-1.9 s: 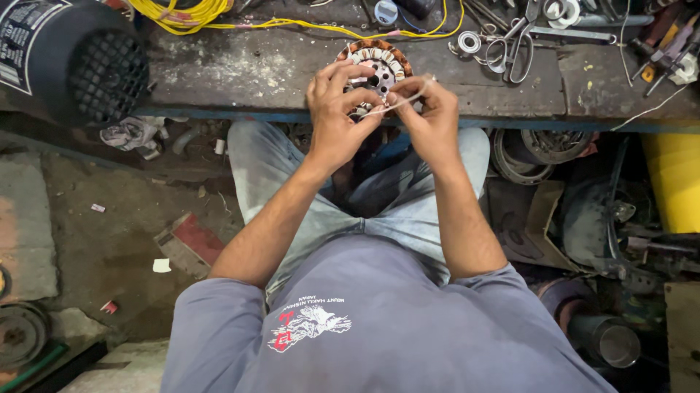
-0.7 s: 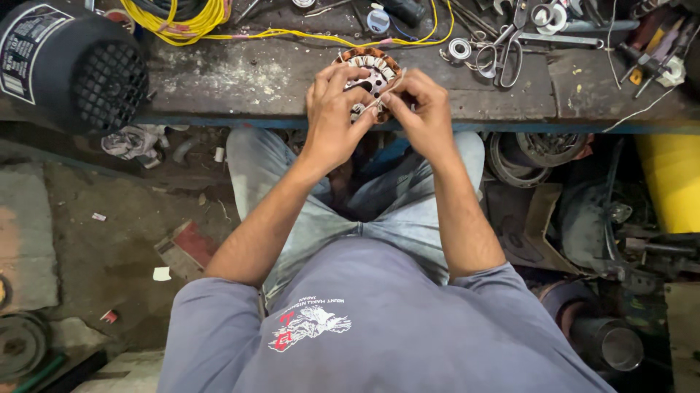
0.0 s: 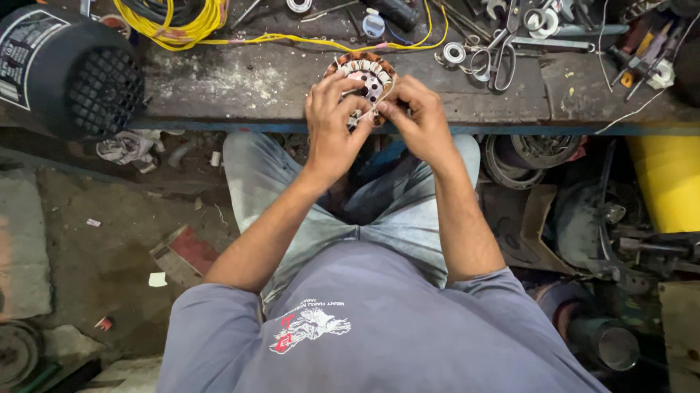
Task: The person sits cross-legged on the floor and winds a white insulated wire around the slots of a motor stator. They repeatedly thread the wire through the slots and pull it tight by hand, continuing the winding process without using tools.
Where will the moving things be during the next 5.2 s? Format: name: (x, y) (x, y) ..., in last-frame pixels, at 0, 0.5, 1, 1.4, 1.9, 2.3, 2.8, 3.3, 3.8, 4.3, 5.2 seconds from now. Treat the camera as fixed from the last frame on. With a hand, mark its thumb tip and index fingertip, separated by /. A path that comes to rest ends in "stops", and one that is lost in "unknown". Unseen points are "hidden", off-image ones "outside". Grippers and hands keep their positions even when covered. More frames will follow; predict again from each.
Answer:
round motor stator with copper windings: (360, 90) (359, 91) (360, 89) (360, 90) (363, 90) (363, 90) (363, 90) (368, 91) (364, 103) (353, 101) (347, 100)
white insulated wire: (375, 105) (368, 108) (343, 134) (326, 120) (340, 151) (356, 122) (419, 160) (407, 167) (370, 162) (383, 173) (378, 186)
left hand: (370, 118)/(365, 111) (370, 118)/(365, 112) (349, 111)/(347, 108) (358, 116)/(346, 76) (352, 105)/(351, 98) (351, 116)/(349, 104) (371, 68)/outside (357, 103)/(343, 41) (358, 107)/(328, 56) (349, 116)/(348, 93) (364, 140)/(370, 121)
right hand: (379, 107)/(384, 105) (376, 112)/(385, 108) (367, 117)/(370, 110) (380, 132)/(384, 126) (367, 143)/(364, 146) (367, 160)/(369, 167) (478, 215)/(478, 222) (490, 242)/(494, 244) (364, 193)/(363, 170) (390, 212)/(386, 213) (384, 241)/(380, 239)

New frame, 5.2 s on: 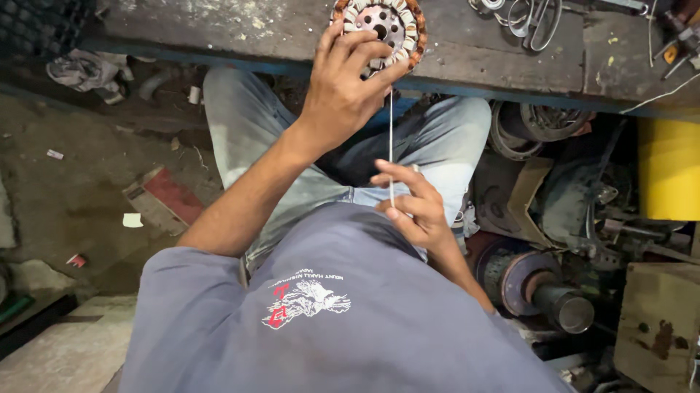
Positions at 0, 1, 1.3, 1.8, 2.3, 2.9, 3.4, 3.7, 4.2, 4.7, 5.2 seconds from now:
round motor stator with copper windings: (378, 33) (390, 35) outside stops
white insulated wire: (392, 147) (383, 129) (391, 132) (415, 165) (396, 147) (359, 112) (372, 104) (414, 15) (417, 3) (375, 27) (374, 181)
left hand: (385, 89)/(396, 66) (387, 92)/(390, 73) (387, 106)/(395, 93) (394, 160)/(410, 133) (345, 93)/(337, 53) (381, 196)/(371, 192) (380, 153)/(369, 150) (400, 15)/(390, 9) (390, 19)/outside (378, 7)/(360, 19) (384, 123)/(383, 129)
right hand: (389, 210)/(384, 207) (401, 164)/(395, 182) (414, 173)/(405, 190) (463, 183)/(461, 185) (498, 168)/(484, 171) (395, 208)/(397, 202) (439, 167)/(440, 162) (501, 34)/(507, 29) (521, 22)/(529, 13) (499, 18)/(504, 6) (400, 130)/(403, 128)

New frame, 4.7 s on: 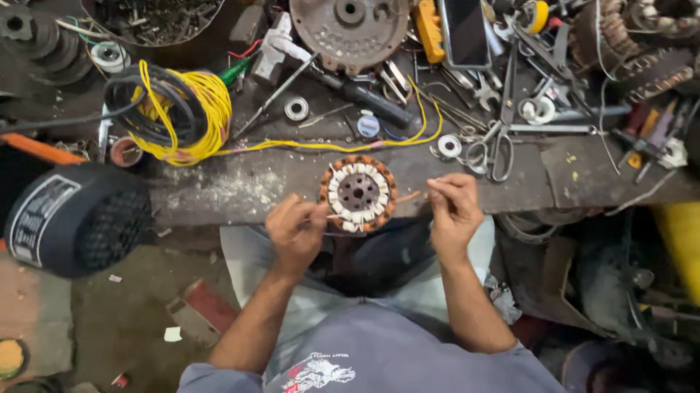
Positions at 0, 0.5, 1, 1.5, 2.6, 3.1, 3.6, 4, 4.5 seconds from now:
white insulated wire: (332, 218) (359, 328) (369, 332) (367, 306) (359, 308) (374, 289) (377, 254) (377, 243) (375, 248)
left hand: (331, 209)/(319, 219) (361, 273)/(362, 274) (369, 271)/(375, 270) (368, 286)/(366, 283) (370, 269)/(369, 268) (345, 241)/(345, 249) (301, 190)/(291, 199) stops
right hand: (431, 189)/(430, 183) (373, 282)/(373, 282) (381, 280)/(382, 279) (383, 273)/(384, 271) (384, 265)/(386, 265) (388, 223)/(389, 218) (377, 213)/(375, 209) (376, 213)/(375, 210) (370, 221)/(365, 215)

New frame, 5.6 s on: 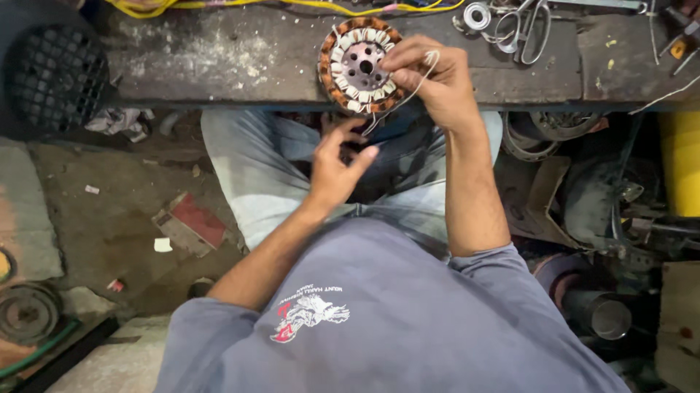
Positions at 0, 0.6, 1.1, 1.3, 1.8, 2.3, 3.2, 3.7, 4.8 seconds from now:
round motor stator with copper windings: (365, 67) (372, 71) (367, 53) (371, 47) (371, 47) (371, 47) (371, 47) (371, 47) (376, 60)
white insulated wire: (396, 107) (393, 111) (390, 98) (354, 111) (352, 101) (350, 103) (349, 117) (399, 130) (382, 128)
left hand: (371, 144)/(362, 127) (353, 97)/(347, 106) (343, 91)/(341, 88) (345, 91)/(344, 86) (357, 105)/(348, 74) (353, 107)/(342, 80) (306, 120)/(303, 117) (355, 152)/(353, 111) (378, 124)/(362, 85)
right hand: (393, 76)/(390, 67) (373, 60)/(374, 47) (373, 61)/(372, 40) (361, 98)/(378, 57) (379, 118)/(380, 111) (374, 114)/(370, 118) (462, 183)/(461, 197) (512, 211)/(503, 218) (391, 163)/(394, 147)

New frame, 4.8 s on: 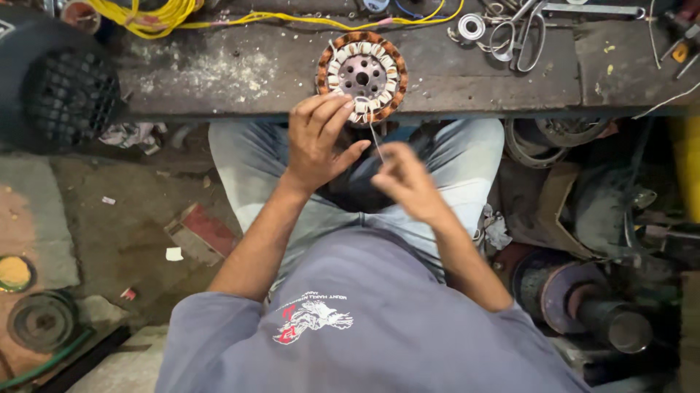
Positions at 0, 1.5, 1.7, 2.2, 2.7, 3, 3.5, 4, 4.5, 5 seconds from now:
round motor stator with copper windings: (362, 79) (352, 77) (355, 70) (355, 70) (355, 70) (355, 70) (355, 70) (355, 70) (355, 70) (356, 63)
white insulated wire: (376, 142) (364, 142) (371, 127) (385, 170) (371, 136) (381, 158) (371, 157) (361, 136) (400, 107) (411, 138)
left hand: (369, 139)/(350, 102) (367, 127)/(358, 108) (371, 152)/(364, 133) (352, 155)/(359, 136) (399, 169)/(407, 138) (348, 138)/(353, 125) (347, 146)/(339, 129) (384, 182)/(378, 176) (369, 123)/(340, 80) (381, 113)/(336, 22)
right hand: (386, 176)/(389, 160) (391, 159)/(385, 180) (403, 154)/(394, 170) (440, 179)/(440, 190) (420, 167)/(420, 169) (436, 170)/(433, 166) (463, 152)/(460, 143) (398, 164)/(396, 157) (411, 81)/(415, 69) (414, 74)/(416, 68)

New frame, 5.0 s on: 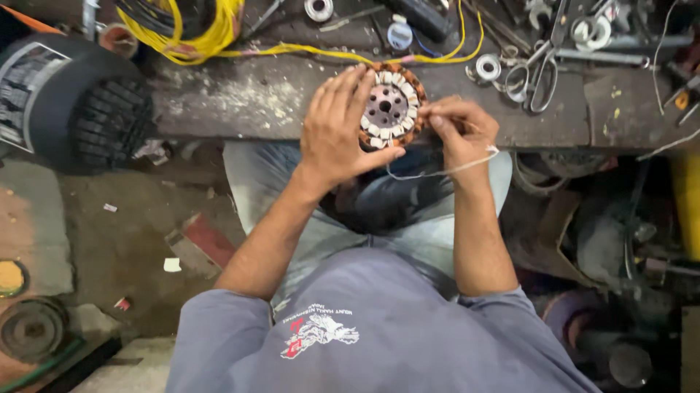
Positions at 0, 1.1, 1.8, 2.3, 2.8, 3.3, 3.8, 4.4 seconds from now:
round motor stator with copper windings: (384, 106) (380, 118) (381, 121) stops
white insulated wire: (429, 175) (407, 213) (403, 188) (403, 163) (414, 168) (400, 163) (400, 165) (409, 179)
left hand: (402, 151)/(367, 68) (392, 163)/(367, 83) (384, 169)/(376, 88) (381, 167)/(379, 90) (383, 167)/(379, 91) (382, 168)/(380, 92) (385, 160)/(382, 93) (381, 161)/(378, 98)
right hand: (434, 115)/(437, 111) (417, 137)/(414, 133) (396, 150)/(393, 146) (392, 142)/(387, 134) (392, 148)/(393, 141) (400, 143)/(396, 136) (403, 142)/(400, 137) (409, 145)/(402, 140)

